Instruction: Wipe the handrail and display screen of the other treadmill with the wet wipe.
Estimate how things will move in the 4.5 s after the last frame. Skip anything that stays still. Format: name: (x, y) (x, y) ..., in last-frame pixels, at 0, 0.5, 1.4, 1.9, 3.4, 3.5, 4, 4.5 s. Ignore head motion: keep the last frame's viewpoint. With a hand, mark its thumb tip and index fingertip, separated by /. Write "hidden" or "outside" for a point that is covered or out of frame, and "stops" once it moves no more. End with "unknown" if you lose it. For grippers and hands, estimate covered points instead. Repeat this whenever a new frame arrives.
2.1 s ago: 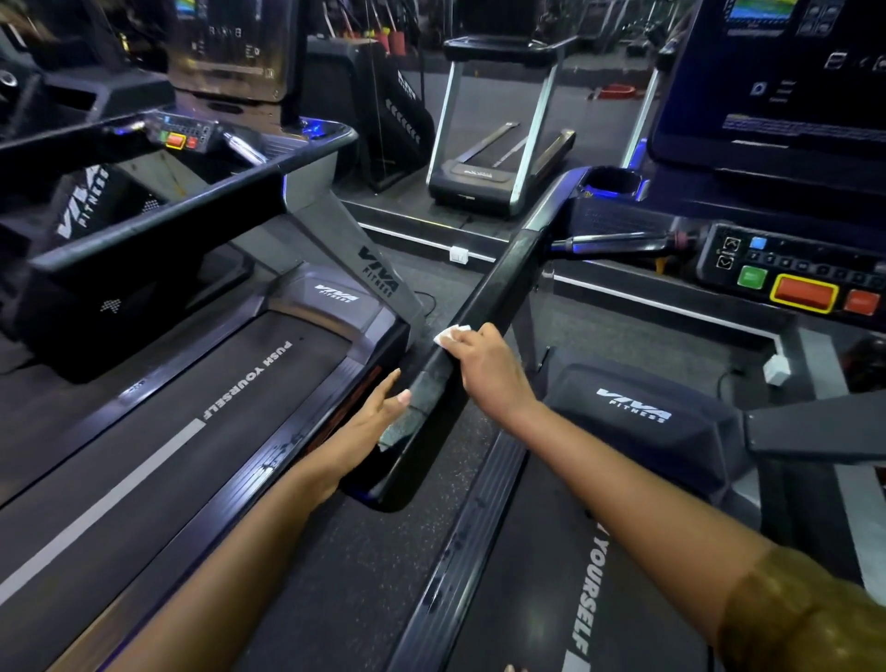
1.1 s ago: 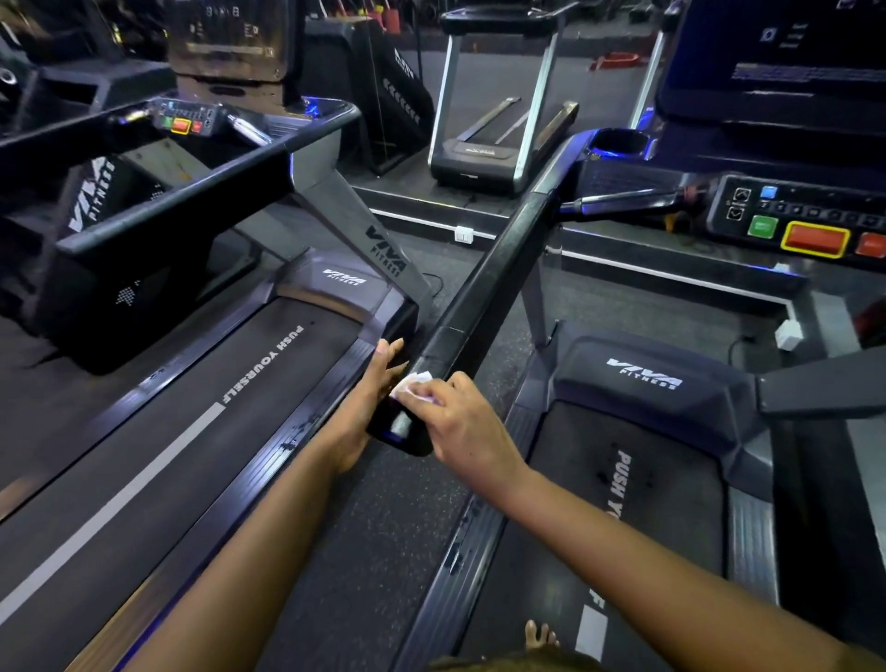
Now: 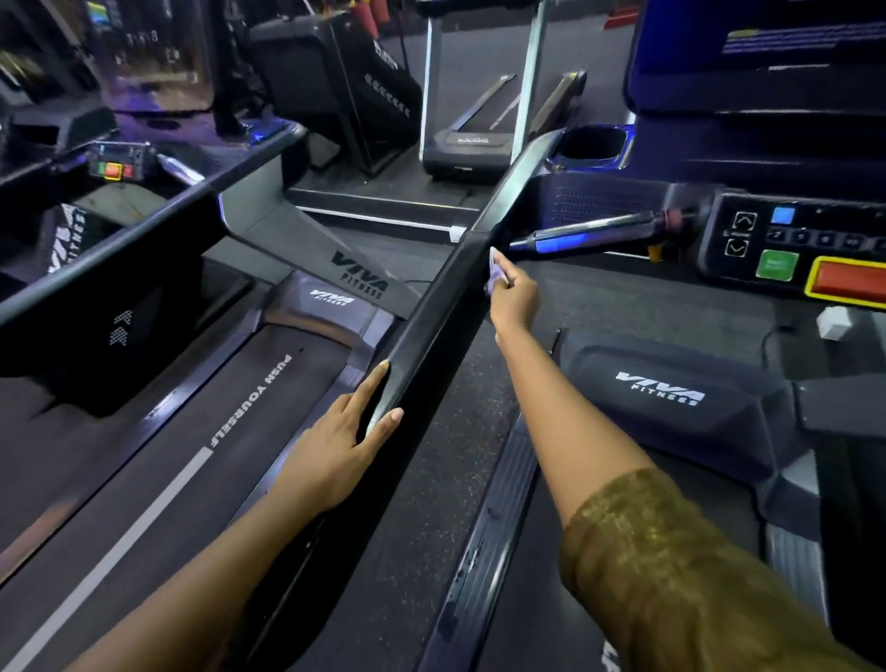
white wet wipe: (496, 269) (445, 356) (447, 396) (481, 335) (472, 364) (465, 368) (416, 464) (430, 388)
left hand: (396, 407)/(384, 353) (396, 406)/(386, 352) (401, 412)/(389, 354) (395, 408)/(385, 352) (392, 404)/(385, 354) (392, 404)/(385, 355) (393, 416)/(380, 362) (322, 535)/(322, 462)
right hand: (503, 287)/(495, 260) (453, 382)/(451, 346) (463, 406)/(458, 375) (475, 346)/(479, 326) (481, 370)/(473, 347) (479, 379)/(471, 360) (426, 481)/(413, 458) (438, 415)/(430, 374)

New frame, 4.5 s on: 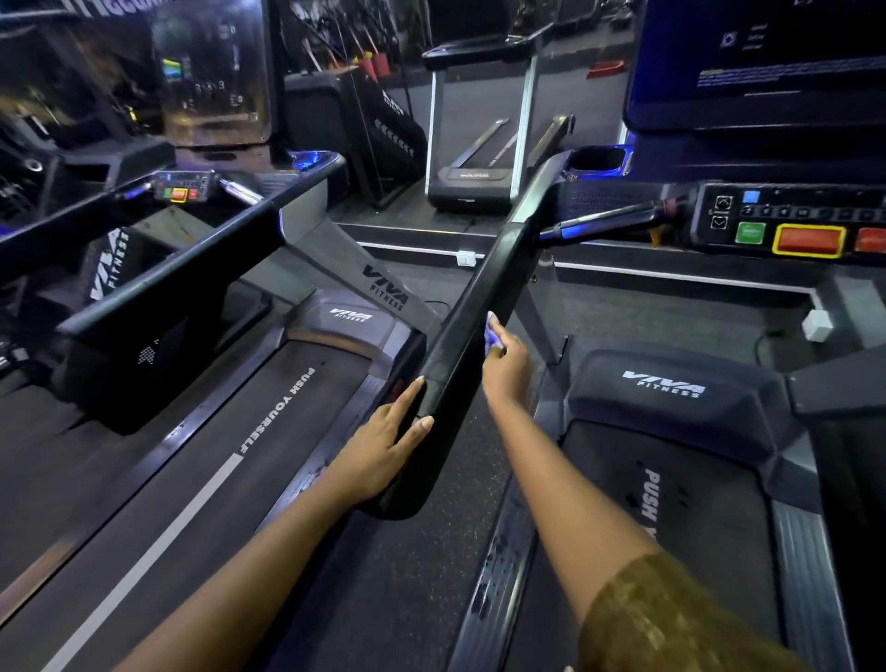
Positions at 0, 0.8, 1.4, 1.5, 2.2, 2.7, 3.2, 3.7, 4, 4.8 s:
white wet wipe: (491, 331) (482, 388) (428, 507) (429, 507) (399, 469) (425, 360) (437, 337) (399, 429) (419, 463) (463, 362)
left hand: (431, 418)/(421, 375) (423, 416)/(418, 376) (416, 412)/(418, 380) (410, 409)/(417, 380) (375, 416)/(386, 404) (373, 414)/(390, 404) (366, 420)/(390, 402) (354, 409)/(400, 403) (364, 409)/(400, 406) (432, 418)/(409, 376)
right hand: (499, 351)/(490, 321) (481, 400)/(478, 381) (424, 516)/(427, 486) (433, 518)/(436, 483) (416, 485)/(406, 443) (444, 387)/(416, 373) (468, 354)/(433, 337) (423, 466)/(395, 438) (444, 491)/(419, 451) (475, 373)/(453, 345)

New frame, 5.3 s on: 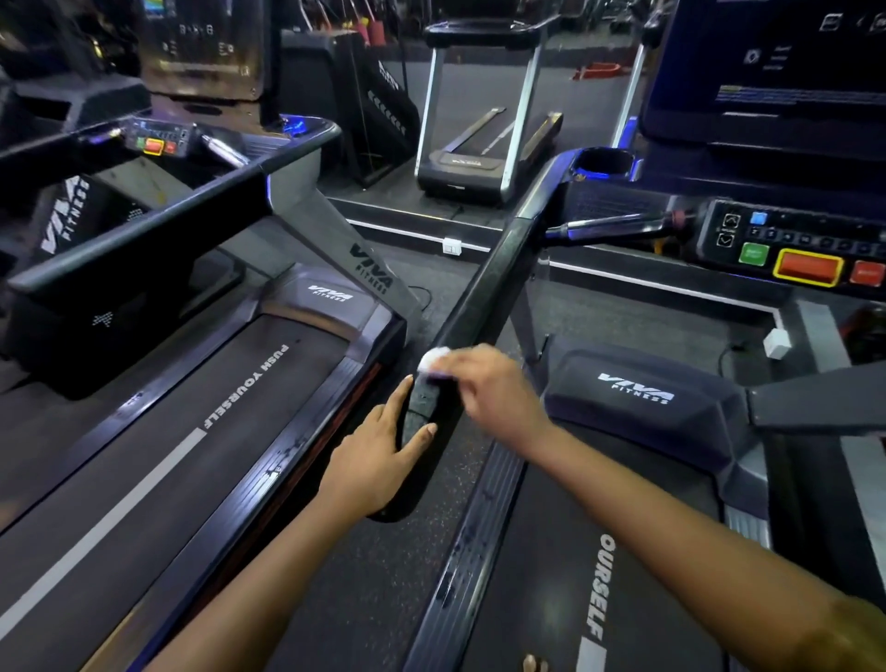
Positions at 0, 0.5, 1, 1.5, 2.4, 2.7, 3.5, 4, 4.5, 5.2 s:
white wet wipe: (433, 362) (466, 364) (466, 429) (620, 380) outside outside outside outside outside outside
left hand: (437, 423)/(412, 370) (428, 417)/(407, 366) (432, 431)/(412, 376) (564, 382)/(567, 337) outside outside outside outside outside outside
right hand: (474, 366)/(441, 347) (470, 396)/(462, 361) (482, 445)/(463, 413) (635, 395)/(617, 367) outside outside outside outside outside outside

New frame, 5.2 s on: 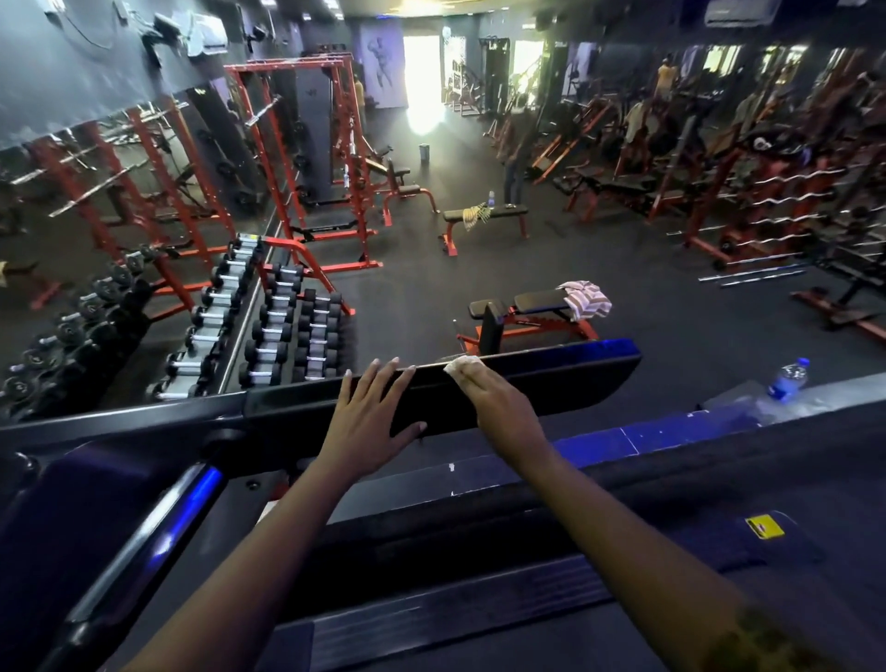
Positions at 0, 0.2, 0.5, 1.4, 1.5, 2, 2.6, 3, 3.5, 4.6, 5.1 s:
white wet wipe: (461, 366) (532, 354) (611, 340) (635, 353) (625, 387) (643, 368) (616, 407) (564, 387) (613, 366) (562, 407) (570, 404)
left hand: (432, 419)/(414, 367) (488, 402)/(480, 348) (519, 406)/(511, 357) (530, 399)/(543, 345) (531, 400)/(542, 346) (531, 400)/(543, 346) (529, 402)/(543, 346) (528, 394)/(542, 344) (529, 393)/(543, 346) (527, 390)/(541, 346) (477, 386)/(493, 347)
right hand: (480, 406)/(462, 370) (544, 392)/(531, 355) (619, 371)/(603, 338) (637, 382)/(634, 350) (624, 397)/(627, 366) (639, 391)/(648, 360) (611, 416)/(633, 394) (546, 411)/(560, 381) (595, 389)/(612, 365) (541, 423)/(562, 404) (562, 421)/(582, 398)

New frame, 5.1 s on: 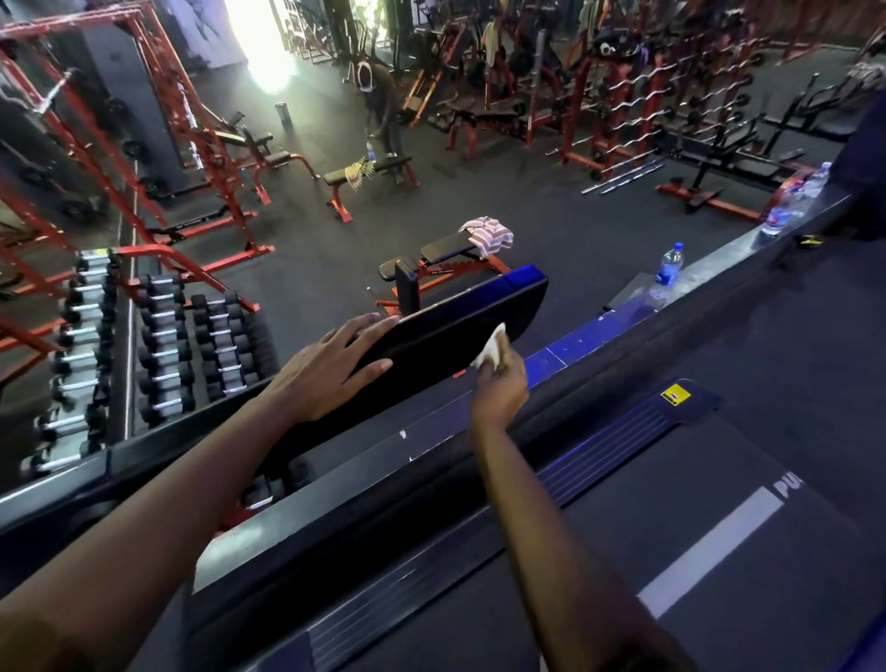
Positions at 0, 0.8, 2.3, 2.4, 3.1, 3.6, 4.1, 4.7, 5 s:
white wet wipe: (491, 346) (473, 319) (455, 363) (427, 372) (425, 336) (283, 400) (378, 401) (411, 396) (310, 445)
left hand: (388, 360)/(396, 311) (343, 395)/(356, 341) (341, 392)/(354, 340) (341, 391)/(355, 340) (243, 435)/(250, 374) (242, 440)/(244, 384) stops
right hand: (488, 366)/(502, 337) (468, 340)/(474, 318) (442, 376)/(455, 360) (417, 386)/(430, 371) (412, 358)/(423, 339) (297, 414)/(289, 397) (361, 423)/(373, 410) (404, 407)/(409, 399) (305, 455)/(308, 443)

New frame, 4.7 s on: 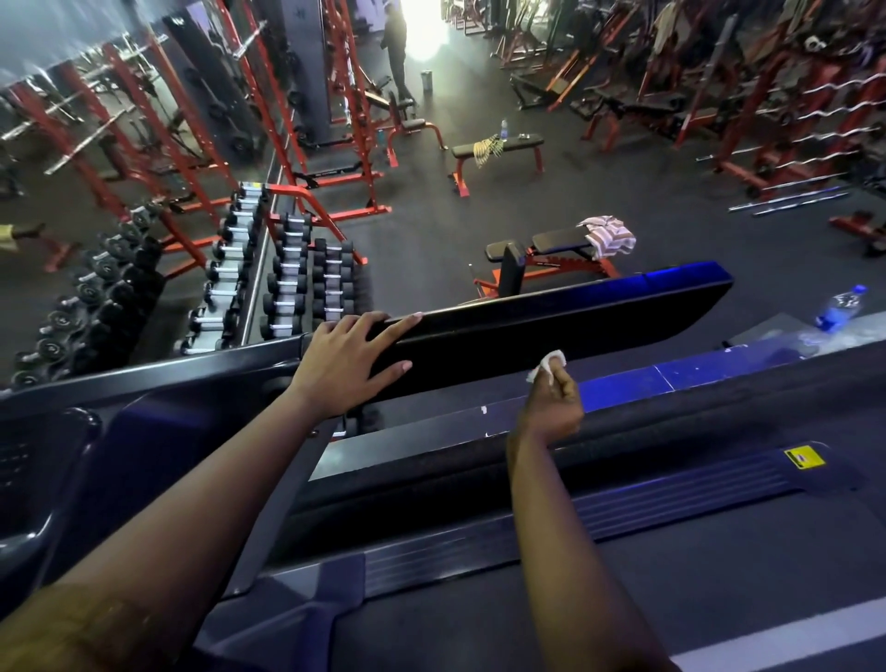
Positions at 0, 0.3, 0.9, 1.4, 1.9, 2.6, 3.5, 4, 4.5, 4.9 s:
white wet wipe: (548, 366) (446, 383) (360, 360) (340, 386) (277, 360) (343, 381) (455, 376) (459, 365) (468, 362) (557, 356)
left hand: (409, 360)/(413, 312) (409, 361)/(410, 312) (306, 442)/(275, 376) (308, 455)/(274, 389) (313, 452)/(278, 388) (312, 454)/(277, 390) (319, 448)/(277, 392) (390, 440)/(371, 379) (455, 372)/(441, 302) (453, 384)/(440, 310)
right hand: (539, 374)/(544, 368) (440, 391)/(444, 381) (395, 370)/(366, 365) (377, 380)/(378, 376) (310, 357)/(270, 367) (396, 389)/(377, 385) (488, 382)/(470, 378) (501, 368)/(483, 370) (495, 367)/(475, 367) (578, 368)/(558, 364)

